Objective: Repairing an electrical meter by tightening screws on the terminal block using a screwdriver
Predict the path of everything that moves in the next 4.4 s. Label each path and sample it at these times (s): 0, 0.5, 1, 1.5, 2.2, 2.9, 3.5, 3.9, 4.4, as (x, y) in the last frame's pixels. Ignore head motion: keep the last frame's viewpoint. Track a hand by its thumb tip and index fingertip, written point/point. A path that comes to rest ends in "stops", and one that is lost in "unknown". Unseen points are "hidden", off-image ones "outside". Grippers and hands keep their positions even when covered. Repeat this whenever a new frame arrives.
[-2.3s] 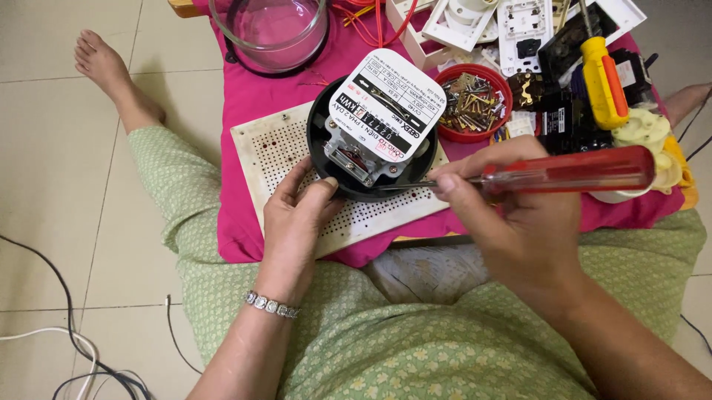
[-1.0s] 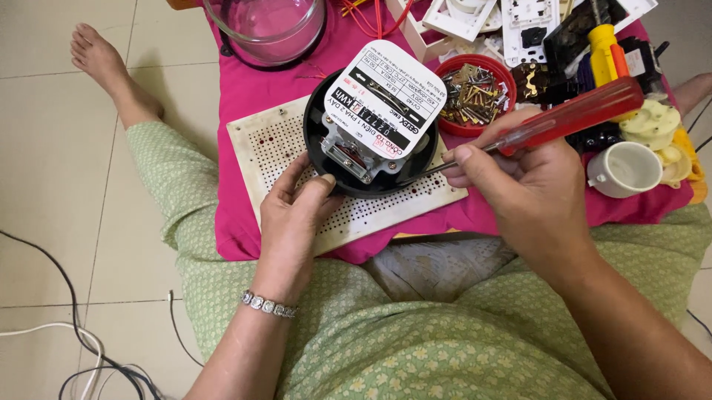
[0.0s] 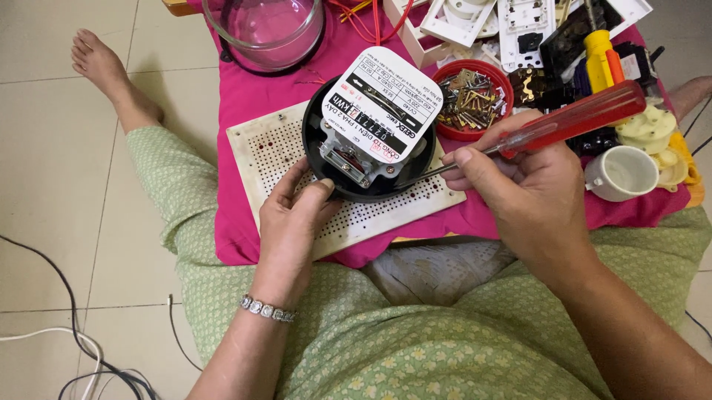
red-handled screwdriver: (527, 138) (538, 138) (586, 137) (608, 132) (574, 141) (455, 183) (451, 191) (442, 185) (450, 189)
small metal screw: hidden hidden (382, 192) (377, 189) (359, 173) hidden hidden hidden hidden
left hand: (322, 188)/(311, 161) (323, 187)/(312, 161) (322, 189)/(314, 163) (322, 178)/(325, 166) (320, 181)/(322, 167) (322, 185)/(326, 169) (326, 190)/(315, 165) stops
right hand: (468, 160)/(481, 147) (479, 157)/(491, 142) (506, 153)/(527, 140) (525, 148)/(550, 133) (495, 136)/(516, 126) (398, 183)/(411, 171) (396, 193)/(408, 177) (391, 189)/(400, 174) (398, 193)/(408, 182)

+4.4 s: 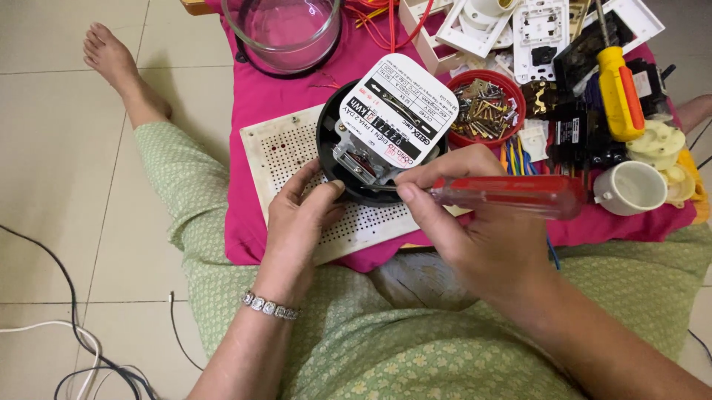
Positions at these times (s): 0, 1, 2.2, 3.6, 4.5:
red-handled screwdriver: (463, 192) (458, 194) (460, 188) (442, 157) (430, 151)
right hand: (411, 194)/(421, 184) (407, 198)/(419, 185) (411, 193)/(420, 182) (391, 181)/(408, 154) (395, 174)/(401, 149)

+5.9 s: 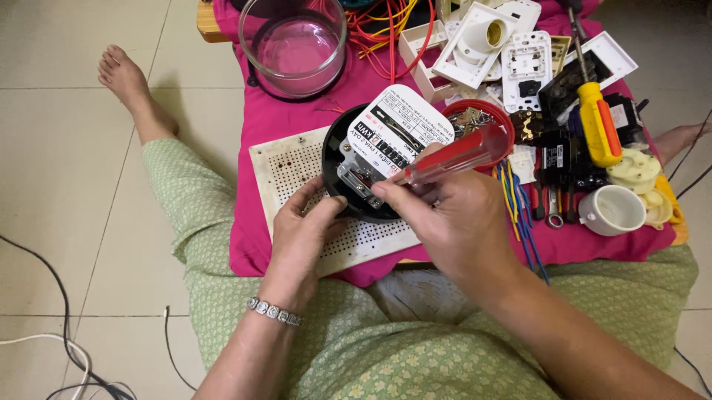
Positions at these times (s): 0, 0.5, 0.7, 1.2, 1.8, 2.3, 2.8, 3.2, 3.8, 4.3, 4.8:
red-handled screwdriver: (421, 171) (427, 174) (431, 176) (423, 177) (423, 176) (431, 189) (459, 192) (450, 182) (438, 180) (432, 178) (420, 183)
left hand: (339, 203)/(327, 181) (336, 200)/(325, 178) (332, 200)/(329, 180) (333, 201)/(326, 179) (335, 201)/(324, 177) (338, 202)/(325, 178) (335, 195)/(326, 171) (334, 193)/(327, 169) (331, 189)/(326, 164) stops
right hand: (384, 191)/(387, 185) (376, 192)/(393, 199) (374, 200)/(372, 193) (378, 196)/(390, 191) (374, 198)/(379, 190) (385, 207)/(390, 192) (433, 205)/(408, 196) (423, 194)/(453, 112) (423, 195)/(443, 170) (436, 202)/(446, 173) (418, 203)/(412, 168)

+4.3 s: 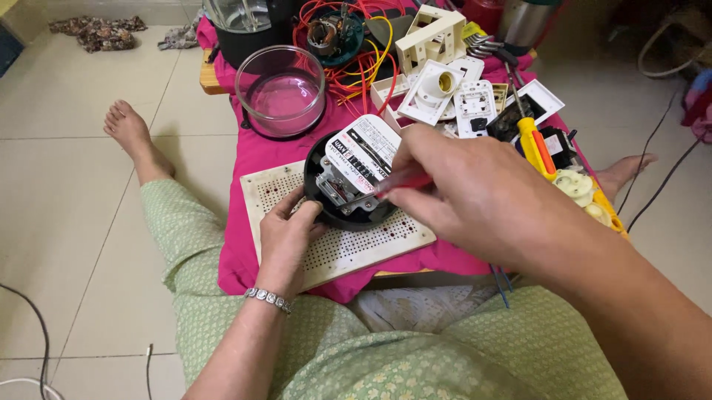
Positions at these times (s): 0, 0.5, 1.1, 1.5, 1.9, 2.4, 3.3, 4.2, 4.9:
red-handled screwdriver: (393, 183) (382, 187) (386, 169) (377, 170) (393, 166) (380, 168) (389, 171) (389, 166) (374, 161)
right hand: (397, 202)/(405, 180) (381, 202)/(376, 175) (371, 178)/(402, 161) (368, 188)/(370, 150) (366, 174)/(399, 173) (378, 189)/(381, 158) (358, 183)/(382, 162) (361, 172)/(384, 153) (353, 181)/(364, 160)

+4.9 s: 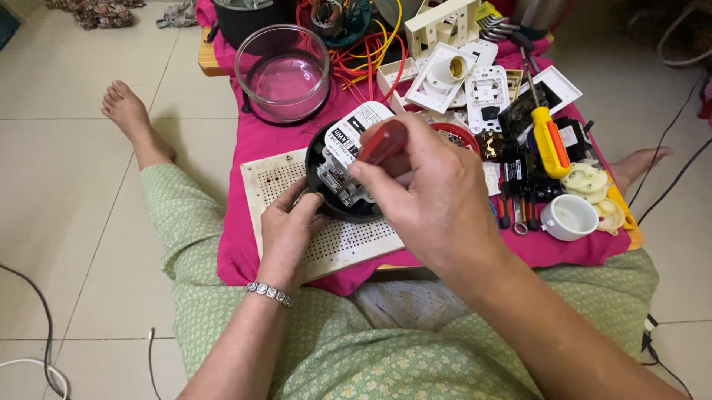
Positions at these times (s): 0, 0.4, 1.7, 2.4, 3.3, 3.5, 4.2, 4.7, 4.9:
red-handled screwdriver: (378, 151) (381, 152) (379, 146) (525, 168) (489, 169) (481, 157) (454, 152) (473, 147) (494, 144)
left hand: (314, 198)/(310, 180) (311, 197)/(308, 179) (320, 197)/(311, 181) (317, 194)/(315, 189) (320, 205)/(315, 204) (311, 200)/(304, 194) (352, 234)/(346, 220) (358, 237)/(349, 218) (362, 236)/(350, 216)
right hand: (356, 172)/(367, 150) (359, 170)/(373, 155) (354, 162)/(362, 137) (547, 146)/(544, 139) (486, 158)/(496, 143) (466, 156)/(478, 137) (434, 154)/(440, 141) (465, 133)/(475, 116) (499, 122)/(499, 106)

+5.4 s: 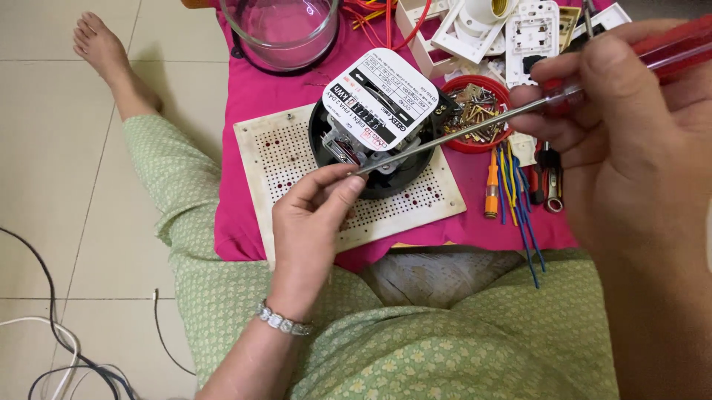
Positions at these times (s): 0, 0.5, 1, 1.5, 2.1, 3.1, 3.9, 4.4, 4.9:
red-handled screwdriver: (562, 98) (555, 110) (535, 126) (537, 125) (529, 129) (486, 116) (297, 13) outside (289, 24)
small metal screw: (355, 174) (345, 171) (349, 180) (349, 181) (346, 185) (344, 192) (314, 164) (314, 139) (325, 154)
left hand: (357, 186)/(355, 169) (339, 185)/(344, 166) (346, 191)/(349, 172) (349, 193)/(355, 179) (343, 195)/(352, 183) (341, 204)/(346, 190) (310, 174)/(309, 160) (312, 149)/(307, 131) (321, 162)/(320, 149)
right hand: (614, 52)/(611, 31) (597, 78)/(589, 69) (582, 92)/(573, 85) (585, 93)/(573, 85) (576, 97)/(559, 91) (493, 112)/(498, 77) (311, 122)/(303, 86) (363, 102)/(349, 88) (311, 84)/(301, 64)

